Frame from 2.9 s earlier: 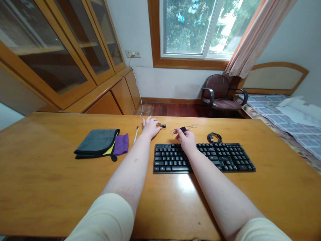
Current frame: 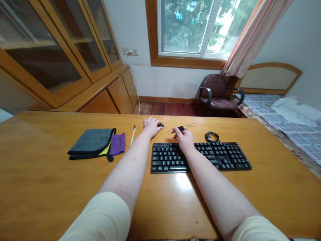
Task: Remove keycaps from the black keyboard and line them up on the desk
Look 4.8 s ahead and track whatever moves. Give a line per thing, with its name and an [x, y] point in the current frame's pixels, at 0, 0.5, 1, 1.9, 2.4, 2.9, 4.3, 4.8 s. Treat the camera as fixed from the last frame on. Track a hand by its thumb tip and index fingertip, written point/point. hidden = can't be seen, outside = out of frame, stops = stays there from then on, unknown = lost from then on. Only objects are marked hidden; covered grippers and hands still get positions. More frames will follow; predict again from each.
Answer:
left hand: [162, 127]/[162, 124] [161, 127]/[160, 124] [162, 127]/[161, 125] [161, 128]/[160, 124] [161, 127]/[160, 125] [163, 128]/[162, 125] [161, 127]/[160, 123] [166, 134]/[166, 128]

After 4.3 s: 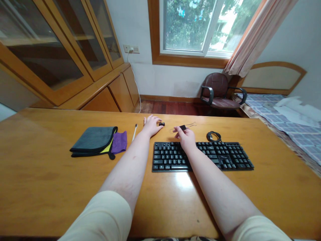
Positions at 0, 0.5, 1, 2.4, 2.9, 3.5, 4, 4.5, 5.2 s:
wire keycap puller with black handle: [183, 127] [182, 130] [175, 133] [175, 134] [179, 131] [177, 131] stops
black keycap: hidden hidden hidden [171, 143] [172, 140] [168, 138] [167, 139] [168, 140] [166, 138]
left hand: [163, 126]/[162, 122] [167, 132]/[168, 126] [173, 148]/[170, 144] [174, 149]/[170, 143] [174, 148]/[170, 142] [170, 142]/[169, 138] stops
right hand: [177, 127]/[174, 130] [179, 126]/[176, 130] [170, 134]/[170, 139] [170, 135]/[171, 140] [175, 129]/[174, 133] [172, 131]/[169, 134] stops

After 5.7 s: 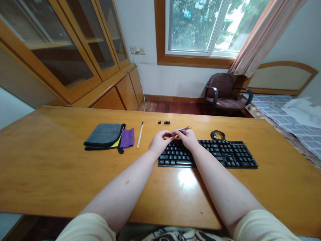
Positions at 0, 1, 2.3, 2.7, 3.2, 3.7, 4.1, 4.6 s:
wire keycap puller with black handle: [181, 131] [184, 129] [175, 119] stops
black keycap: [170, 135] [169, 132] [172, 123] stops
left hand: [174, 138]/[172, 134] [169, 132]/[170, 130] [158, 124]/[157, 118] [157, 124]/[158, 119] [158, 123]/[158, 119] [157, 124]/[158, 122] [158, 125]/[158, 123] [159, 125]/[160, 123]
right hand: [175, 132]/[172, 134] [179, 129]/[174, 132] [173, 123]/[174, 122] [172, 124]/[173, 122] [172, 124]/[173, 122] [172, 124]/[173, 122] [172, 124]/[172, 120] [172, 122]/[173, 119]

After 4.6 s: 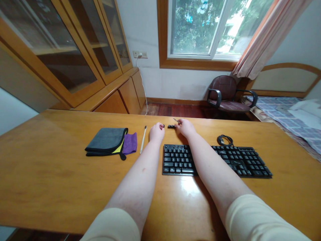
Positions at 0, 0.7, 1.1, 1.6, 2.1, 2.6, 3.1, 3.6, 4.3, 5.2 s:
wire keycap puller with black handle: [179, 123] [184, 118] [193, 128] [192, 135] [189, 140] [191, 138] [199, 132] [197, 132] [193, 134] [193, 135]
black keycap: hidden hidden hidden hidden [186, 145] [186, 145] [189, 138] [185, 138] [184, 139] [182, 138]
left hand: [162, 129]/[163, 127] [164, 129]/[165, 128] [166, 127]/[167, 126] [184, 144]/[185, 144] [183, 145]/[183, 147] [183, 144]/[184, 146] [182, 145]/[185, 145] [184, 143]/[185, 139] stops
right hand: [176, 126]/[176, 123] [179, 117]/[179, 119] [190, 125]/[187, 131] [187, 136]/[186, 141] [184, 144]/[182, 144] [185, 141]/[184, 143] [193, 130]/[192, 134] [190, 132]/[188, 135] [186, 137]/[184, 137] [186, 136]/[185, 136]

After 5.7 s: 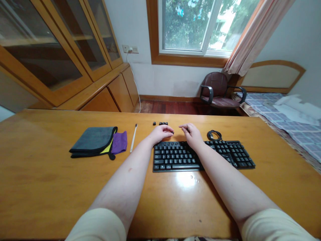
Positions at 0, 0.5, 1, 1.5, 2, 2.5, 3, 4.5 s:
wire keycap puller with black handle: [186, 128] [180, 133] [178, 113] [175, 120] stops
black keycap: [172, 134] [173, 133] [172, 115] [171, 124] stops
left hand: [174, 136]/[173, 131] [174, 135]/[171, 131] [157, 123]/[157, 122] [157, 127]/[158, 126] stops
right hand: [182, 128]/[179, 128] [174, 136]/[173, 134] [173, 116]/[173, 115] [171, 125]/[172, 124] stops

